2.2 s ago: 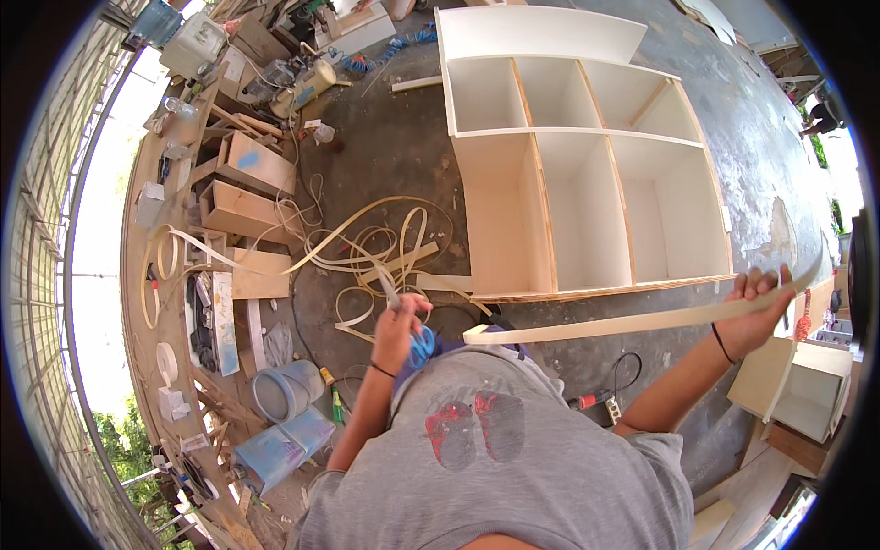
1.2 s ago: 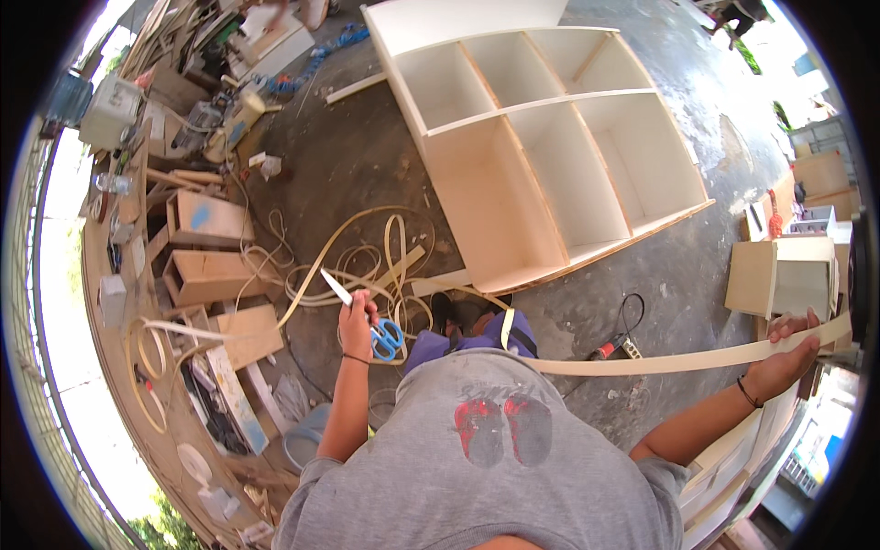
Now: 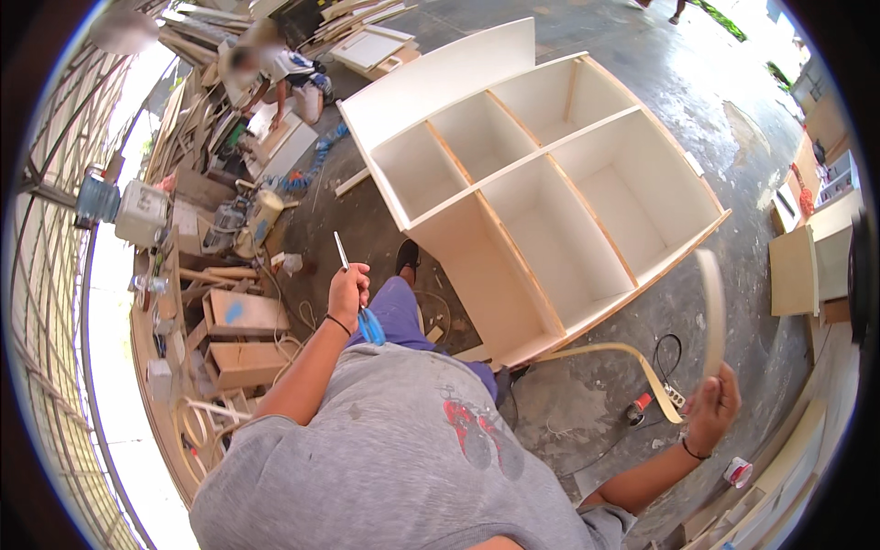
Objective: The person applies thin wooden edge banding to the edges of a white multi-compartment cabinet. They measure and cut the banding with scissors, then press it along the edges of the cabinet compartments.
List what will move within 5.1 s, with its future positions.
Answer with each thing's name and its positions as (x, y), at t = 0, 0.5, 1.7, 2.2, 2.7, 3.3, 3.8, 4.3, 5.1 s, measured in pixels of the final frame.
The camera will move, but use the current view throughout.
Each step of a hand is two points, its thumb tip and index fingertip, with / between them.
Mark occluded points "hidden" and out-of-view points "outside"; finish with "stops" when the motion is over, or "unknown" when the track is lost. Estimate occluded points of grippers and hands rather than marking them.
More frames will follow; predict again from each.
blue-handled scissors: (355, 289) (406, 183) (413, 127) stops
long cream edge banding strip: (710, 374) (439, 189) (447, 147) (446, 145) (447, 146) (444, 146) (443, 147) (444, 150) (449, 156)
left hand: (360, 270)/(366, 267) (420, 153)/(427, 159) (425, 123)/(422, 128) stops
right hand: (712, 374)/(710, 360) (444, 193)/(445, 194) (446, 150)/(450, 143) (445, 149)/(450, 142) (446, 149)/(450, 142) (445, 151)/(448, 144) (445, 150)/(447, 144) (444, 153)/(448, 148) (451, 160)/(454, 155)

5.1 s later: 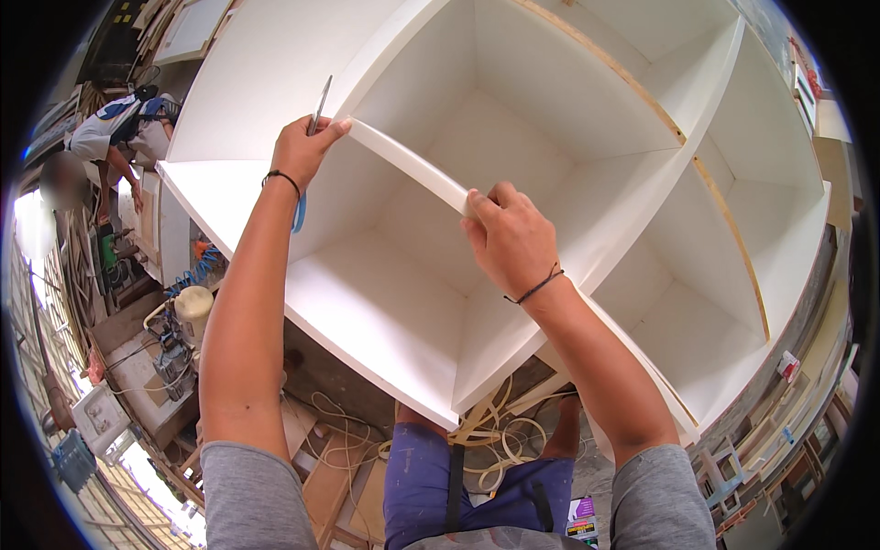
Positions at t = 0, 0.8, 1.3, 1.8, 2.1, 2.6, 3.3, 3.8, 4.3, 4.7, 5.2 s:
blue-handled scissors: (311, 135) (302, 144) (294, 149) (299, 152) (311, 148) (319, 164) (550, 415) (529, 376) (529, 359) (546, 333) (551, 331)
long cream edge banding strip: (457, 197) (561, 285) (566, 295) (566, 292) (563, 288) (574, 300) (628, 359) (634, 353) (649, 366) stops
left hand: (350, 124)/(332, 133) (343, 122)/(328, 130) (334, 120)/(322, 130) (341, 121)/(329, 130) (353, 127)/(325, 130) (347, 120)/(324, 129) (562, 360)/(571, 358) (631, 383)/(655, 351) (635, 360)/(631, 359) stops
right hand: (476, 219)/(477, 199) (571, 312)/(580, 289) (572, 316)/(582, 295) (577, 317)/(584, 292) (580, 316)/(584, 291) (580, 320)/(591, 293) (550, 434)/(554, 402) (520, 417)/(513, 388) (492, 385)/(506, 364) (524, 338)/(529, 332) (526, 340)/(528, 335)

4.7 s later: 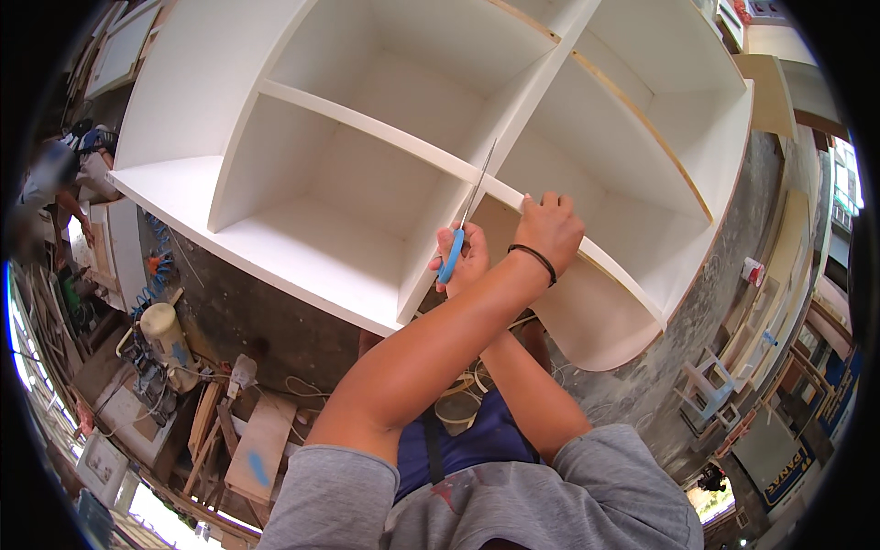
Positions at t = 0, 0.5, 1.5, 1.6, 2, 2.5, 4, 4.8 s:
blue-handled scissors: (463, 224) (467, 220) (466, 223) (466, 222) (464, 221) (514, 375) (592, 196) (587, 199)
long cream edge banding strip: (584, 246) (587, 247) (585, 248) (585, 248) (588, 247) (539, 247) (611, 260) (606, 260)
left hand: (560, 235)/(560, 231) (560, 233)/(560, 231) (562, 234)/(561, 232) (560, 235)/(560, 232) (563, 237)/(565, 236) (560, 274)/(575, 266) (439, 182)/(451, 164) (439, 179)/(452, 166)
right hand: (442, 229)/(450, 230) (442, 228)/(449, 231) (444, 229)/(452, 230) (444, 230)/(451, 231) (438, 232)/(449, 231) (501, 386)/(512, 362) (589, 219)/(600, 199) (583, 225)/(593, 201)

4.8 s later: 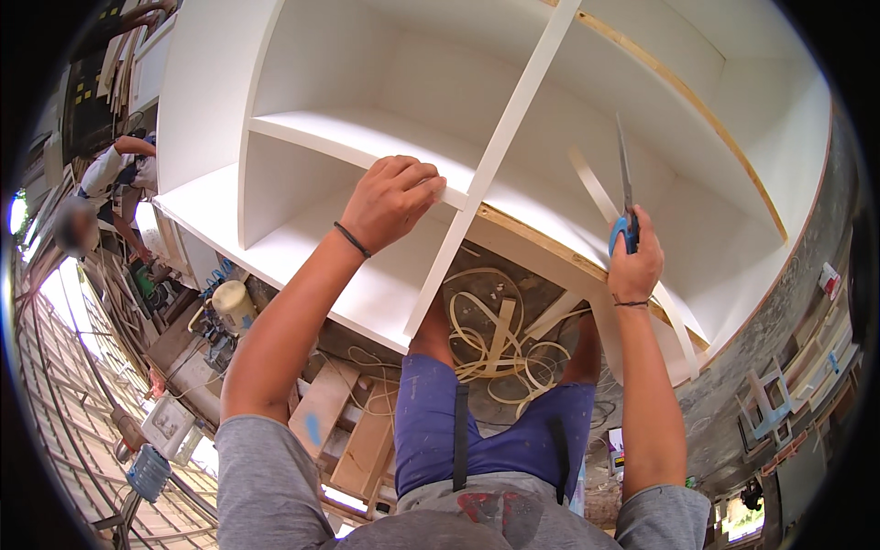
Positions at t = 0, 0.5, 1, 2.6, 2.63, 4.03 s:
long cream edge banding strip: (649, 278) (652, 286) (644, 277) (638, 266) (638, 264) (646, 267)
left hand: (431, 196)/(441, 181) (445, 199)/(439, 183) (455, 195)/(422, 171) (292, 131)/(314, 130) (288, 129)/(309, 128) (313, 127)/(325, 130)

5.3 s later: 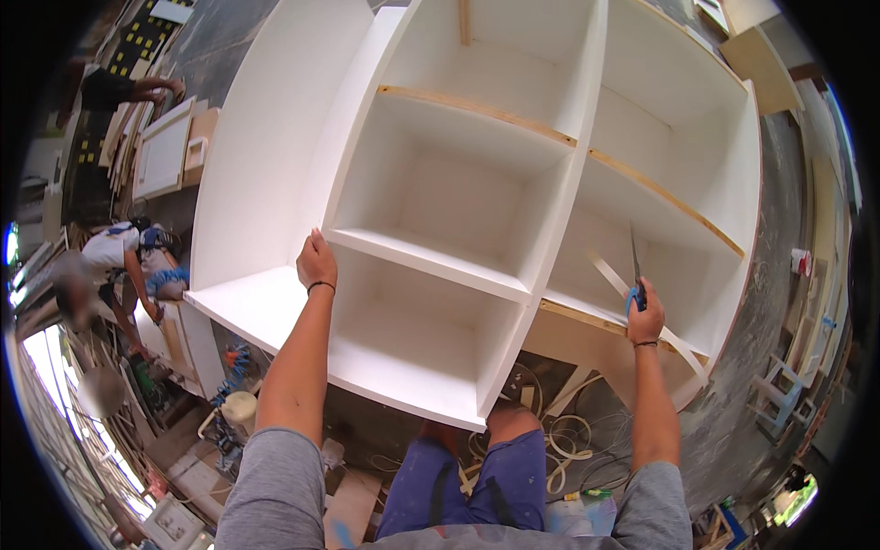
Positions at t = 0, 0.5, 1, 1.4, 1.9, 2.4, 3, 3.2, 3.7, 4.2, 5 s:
blue-handled scissors: (638, 278) (636, 279) (636, 283) (634, 277) (672, 303) (637, 317) (507, 330) (519, 316) stops
long cream edge banding strip: (653, 323) (654, 326) (660, 333) (660, 330) (679, 339) (690, 382) (690, 382) (690, 382) (690, 382) (678, 380) (830, 318)
left hand: (318, 226)/(325, 242) (317, 230)/(321, 244) (317, 228)/(317, 238) (312, 224)/(311, 232) (321, 224)/(326, 234) (327, 224)/(329, 227) (451, 302)/(439, 265) (421, 256)/(406, 228) (367, 138)/(337, 130) (362, 142)/(331, 130) (430, 153)/(391, 107)
right hand: (636, 297)/(645, 279) (633, 301)/(642, 281) (633, 303)/(642, 284) (631, 300)/(642, 281) (668, 329)/(681, 306) (620, 338)/(638, 322) (499, 360)/(520, 338) (516, 346)/(533, 327) (518, 345)/(532, 332) (671, 382)/(669, 384) unknown

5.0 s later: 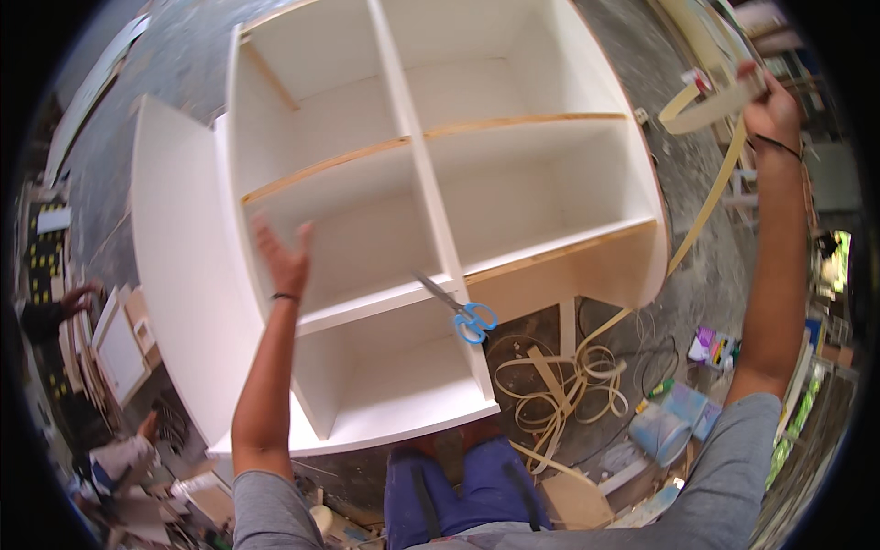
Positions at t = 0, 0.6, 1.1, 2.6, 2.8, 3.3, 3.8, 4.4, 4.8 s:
long cream edge banding strip: (729, 100) (547, 74) (428, 153) (256, 176) (265, 166) (250, 187) (230, 188) (243, 190) (245, 189)
left hand: (301, 232)/(252, 217) (276, 239)/(270, 243) (356, 249)/(339, 234) (234, 211)/(241, 210) (239, 213)/(243, 211) (258, 211)/(246, 211) (248, 204)/(249, 211) stops
right hand: (750, 67)/(736, 57) (653, 78)/(636, 74) (554, 116)/(541, 113) (302, 171)/(302, 159) (313, 165)/(313, 154) (294, 190)/(296, 183) (267, 179)/(272, 182) (281, 181)/(285, 183) (281, 181)/(284, 184)

